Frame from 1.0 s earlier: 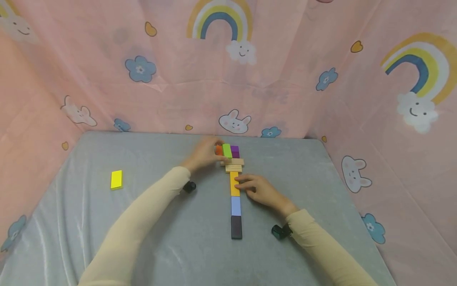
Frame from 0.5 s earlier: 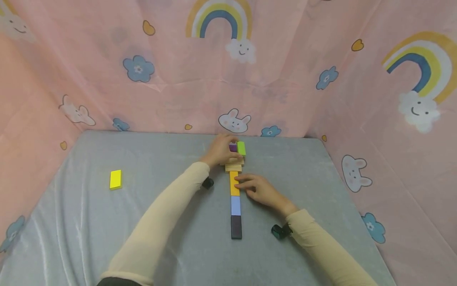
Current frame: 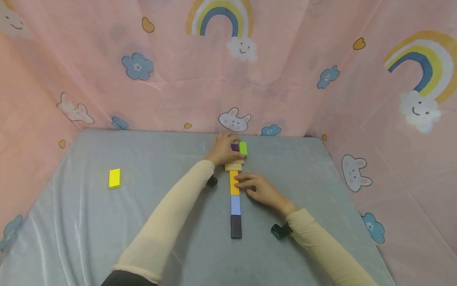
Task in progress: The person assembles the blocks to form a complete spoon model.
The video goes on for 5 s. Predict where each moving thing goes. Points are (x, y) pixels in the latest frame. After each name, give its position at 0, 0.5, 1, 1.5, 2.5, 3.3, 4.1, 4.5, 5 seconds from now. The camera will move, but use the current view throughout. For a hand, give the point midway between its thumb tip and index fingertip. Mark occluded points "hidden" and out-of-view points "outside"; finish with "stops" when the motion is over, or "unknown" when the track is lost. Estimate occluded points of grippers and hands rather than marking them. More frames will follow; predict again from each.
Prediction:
bright yellow block: (114, 178) (114, 178) (114, 178) (114, 178) (114, 178) (114, 178) (117, 173) (134, 165) (157, 154)
left hand: (249, 148) (250, 149) (249, 149) (249, 149) (174, 141) (126, 173) (130, 172) (142, 164) (164, 156)

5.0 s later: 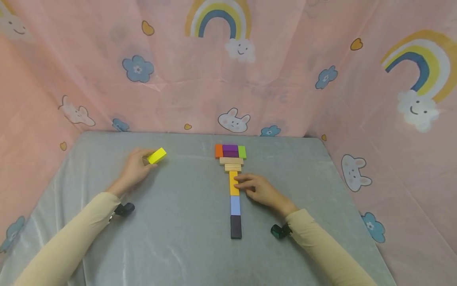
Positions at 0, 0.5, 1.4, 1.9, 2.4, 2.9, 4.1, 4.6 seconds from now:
bright yellow block: (157, 156) (185, 143) (225, 137) (229, 139) stops
left hand: (164, 158) (191, 145) (229, 139) (232, 139) (234, 139) (234, 139) (214, 135) (208, 145)

